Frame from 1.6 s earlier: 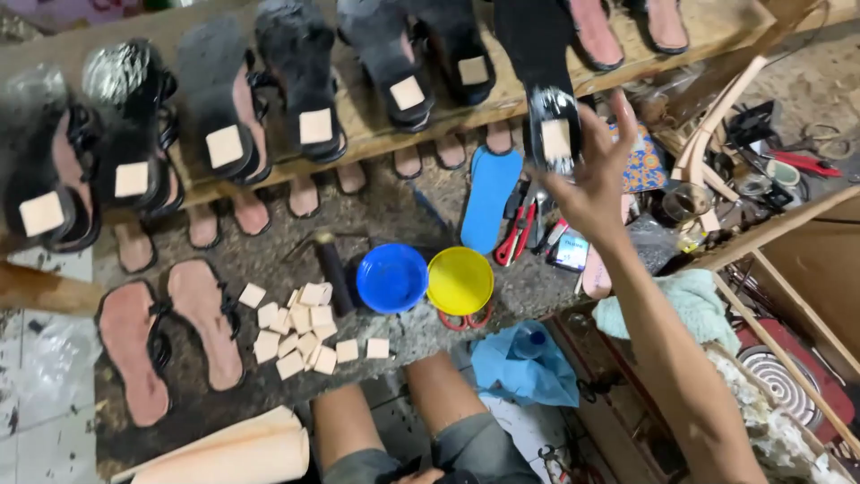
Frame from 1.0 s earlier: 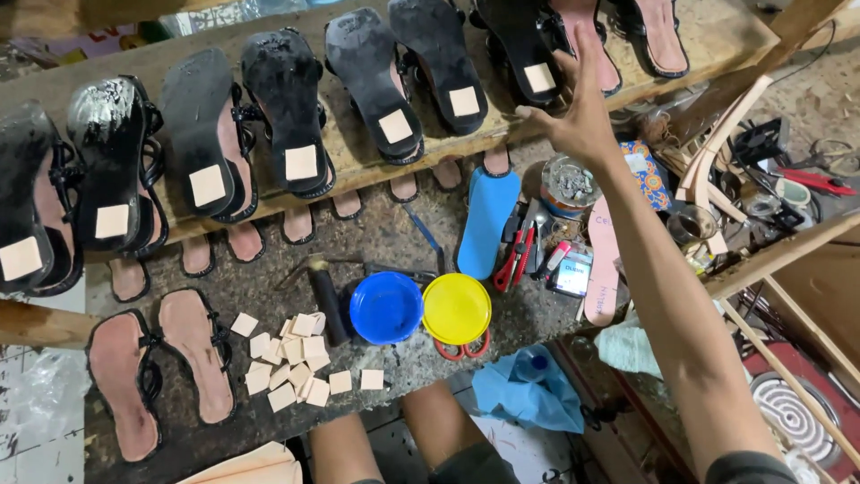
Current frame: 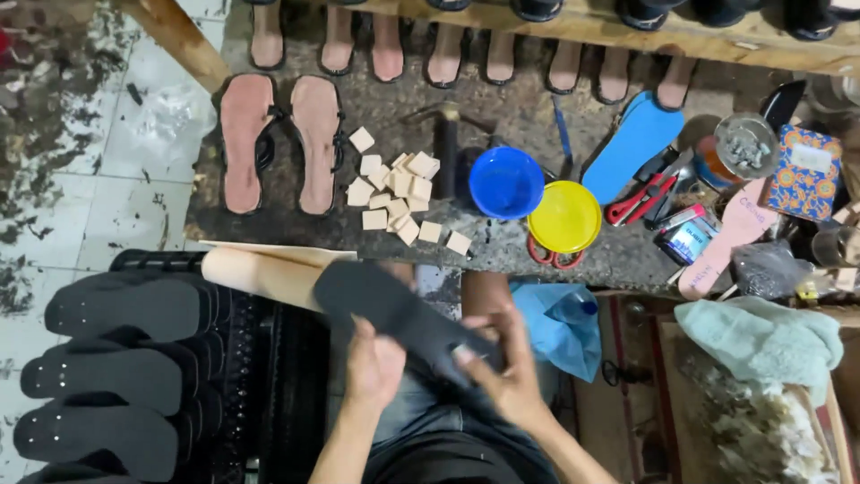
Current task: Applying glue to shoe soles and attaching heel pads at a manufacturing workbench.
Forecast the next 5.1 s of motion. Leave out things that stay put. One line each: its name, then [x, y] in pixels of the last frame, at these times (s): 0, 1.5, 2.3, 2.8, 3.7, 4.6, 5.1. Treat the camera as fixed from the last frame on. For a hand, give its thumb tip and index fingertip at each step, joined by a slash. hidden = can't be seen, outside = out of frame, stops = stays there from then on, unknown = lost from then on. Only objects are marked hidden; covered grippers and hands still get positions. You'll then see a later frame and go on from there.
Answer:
black shoe sole: [406, 320] [451, 337] [446, 330] [446, 353] [456, 356] [445, 352] [454, 352]
left hand: [367, 307]/[363, 272] [405, 354]/[431, 310] [403, 334]/[450, 294] [382, 331]/[448, 308] [446, 402]/[439, 294] [384, 319]/[441, 288] [406, 368]/[469, 314]
right hand: [479, 335]/[509, 281] [447, 394]/[470, 285] [438, 406]/[431, 319] [466, 369]/[466, 277] [482, 339]/[511, 268] [500, 359]/[470, 285] [457, 390]/[452, 299]

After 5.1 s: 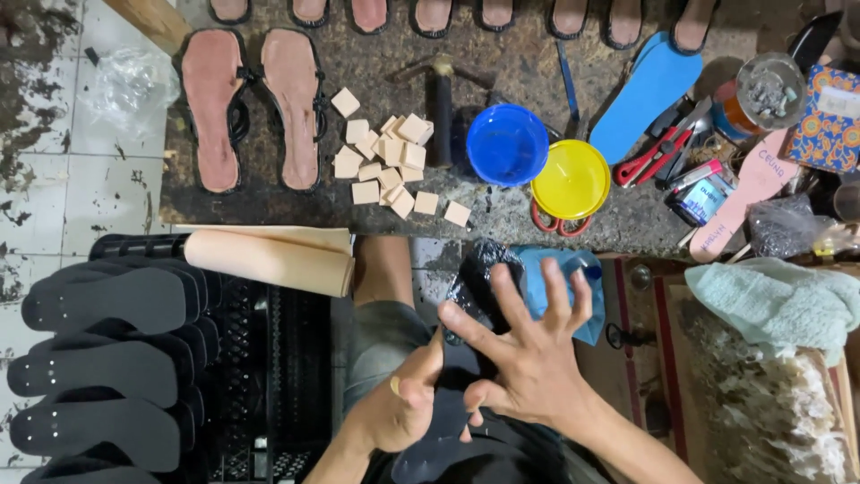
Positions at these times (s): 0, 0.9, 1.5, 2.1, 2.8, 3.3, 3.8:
black shoe sole: [460, 356] [414, 309] [458, 341] [457, 318] [475, 318] [467, 292] [465, 278]
left hand: [406, 386]/[474, 306] [379, 325]/[409, 277] [399, 395]/[466, 312] [380, 381]/[448, 296] [372, 388]/[460, 315] [348, 357]/[450, 294] [346, 340]/[453, 280]
right hand: [465, 399]/[455, 297] [500, 195]/[510, 167] [472, 418]/[459, 296] [463, 440]/[439, 335] [486, 401]/[467, 291] [456, 471]/[446, 357] [456, 478]/[437, 377]

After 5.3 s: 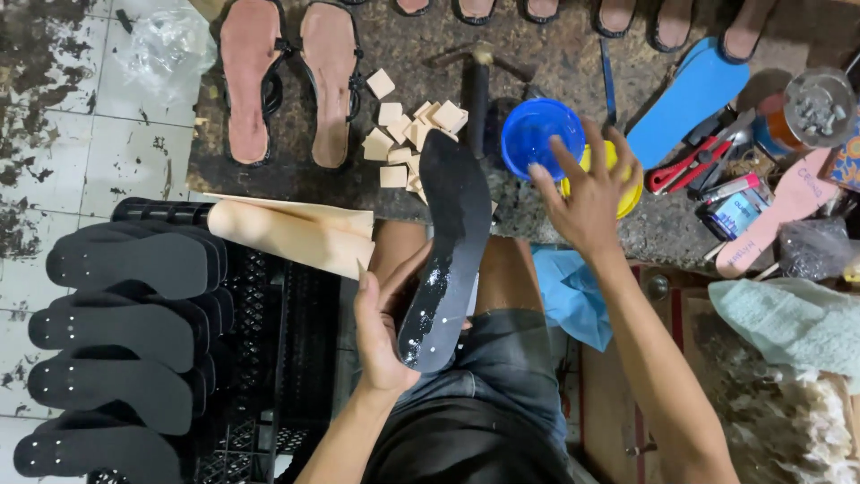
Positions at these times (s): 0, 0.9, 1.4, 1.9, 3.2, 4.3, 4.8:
black shoe sole: [450, 253] [498, 272] [489, 271] [474, 253] [484, 328] [435, 312] [456, 356]
left hand: [368, 273]/[434, 240] [391, 282]/[484, 264] [389, 270]/[483, 257] [373, 276]/[467, 249] [373, 266]/[463, 303] [408, 274]/[443, 254] [453, 290]/[472, 249]
right hand: [524, 176]/[542, 162] [469, 439]/[469, 321] [511, 425]/[477, 352] [478, 448]/[456, 359] [578, 271]/[635, 198] [546, 181]/[552, 163] [482, 415]/[471, 318]

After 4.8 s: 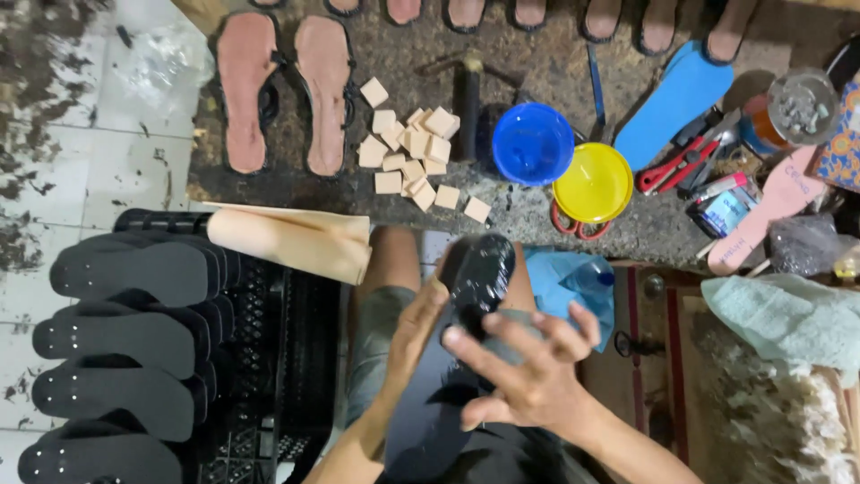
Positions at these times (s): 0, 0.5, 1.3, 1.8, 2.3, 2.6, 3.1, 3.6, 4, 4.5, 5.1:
black shoe sole: [446, 352] [467, 377] [481, 365] [435, 377] [395, 349] [385, 343] [407, 339] [424, 345] [429, 351] [427, 351] [413, 339]
beige square heel pad: [477, 210] [477, 210] [477, 210] [477, 210] [477, 210] [475, 209] [498, 277] [480, 308] [470, 290] [472, 294] [453, 282]
left hand: [441, 288]/[460, 250] [465, 316]/[475, 269] [475, 303]/[488, 258] [431, 310]/[463, 272] [417, 298]/[445, 281] [394, 281]/[422, 277] [401, 277]/[432, 277] [418, 282]/[446, 289] [428, 289]/[452, 259] [435, 290]/[464, 265] [409, 271]/[431, 241]
right hand: [470, 407]/[458, 314] [492, 420]/[486, 325] [485, 451]/[482, 362] [503, 383]/[500, 303] [507, 234]/[513, 195] [472, 218]/[475, 176] [509, 275]/[536, 226] [498, 304]/[513, 257] [482, 291]/[511, 254] [474, 285]/[498, 219] [511, 184]/[531, 161]

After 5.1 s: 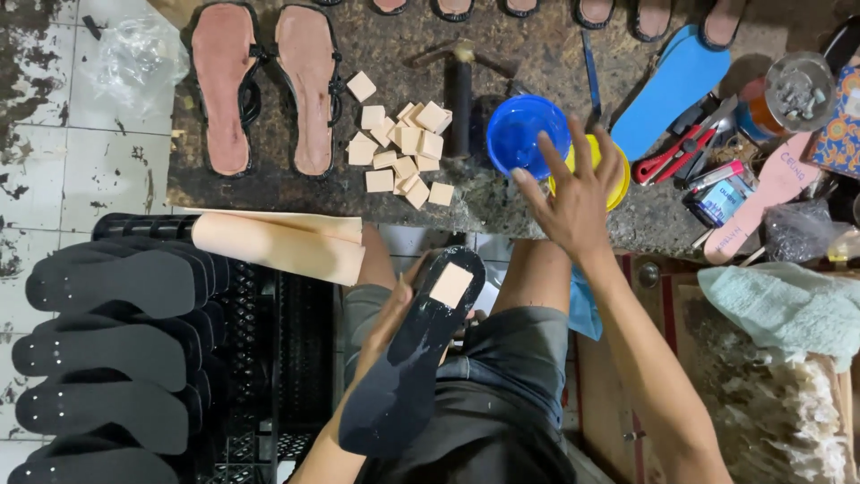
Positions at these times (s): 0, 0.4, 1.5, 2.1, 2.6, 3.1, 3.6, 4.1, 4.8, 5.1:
black shoe sole: [413, 350] [429, 363] [421, 373] [412, 337] [419, 315] [451, 329] [456, 330] [458, 318] [461, 302] [459, 296]
beige square heel pad: [451, 285] [476, 295] [465, 307] [435, 258] [441, 232] [486, 245] [497, 245] [493, 227] [483, 207] [478, 202]
left hand: [407, 280]/[428, 245] [426, 295]/[456, 258] [417, 307]/[448, 269] [396, 294]/[442, 270] [402, 280]/[432, 249] [421, 296]/[461, 257] [432, 305]/[456, 256] [438, 292]/[472, 241] [435, 265]/[471, 220] [440, 260]/[457, 213]
right hand: [509, 180]/[529, 154] [515, 371]/[495, 301] [493, 363]/[502, 287] [498, 188]/[525, 137] [543, 258]/[504, 239] [453, 469]/[446, 322] [462, 423]/[454, 298] [457, 430]/[458, 307] [452, 464]/[437, 354] [474, 458]/[425, 371]

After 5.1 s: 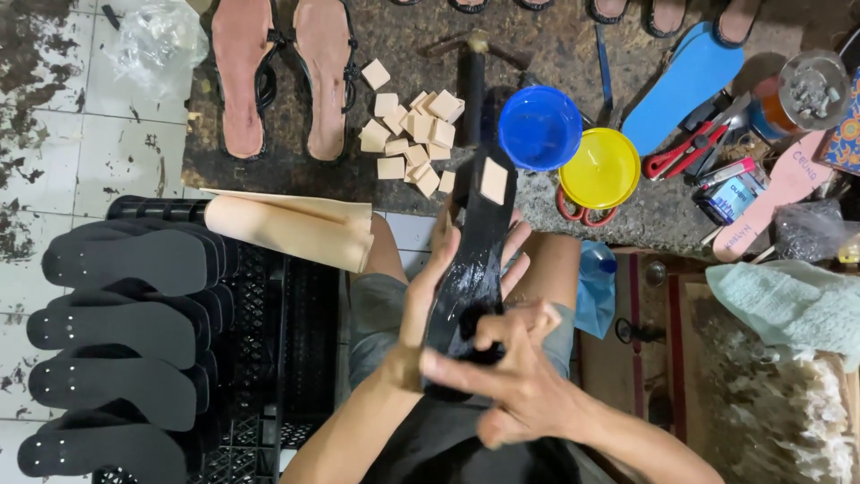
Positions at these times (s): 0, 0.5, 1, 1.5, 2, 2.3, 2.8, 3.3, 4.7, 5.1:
black shoe sole: [472, 273] [464, 259] [453, 253] [460, 248] [442, 258] [361, 277] [393, 312] [438, 252] outside outside
beige square heel pad: [493, 180] [485, 167] [469, 167] [496, 158] [471, 168] [379, 196] [476, 296] [489, 328] outside outside
left hand: [454, 236]/[471, 193] [434, 228]/[457, 181] [427, 221]/[444, 177] [433, 224]/[466, 183] [407, 229]/[441, 193] [328, 251]/[360, 215] [352, 262]/[429, 288] [338, 246]/[447, 220] unknown
right hand: [484, 430]/[436, 346] [439, 427]/[435, 318] [476, 425]/[434, 356] [452, 398]/[448, 296] [447, 382]/[431, 301] [467, 240]/[477, 209] [473, 333]/[499, 221] [469, 347]/[523, 283] outside outside

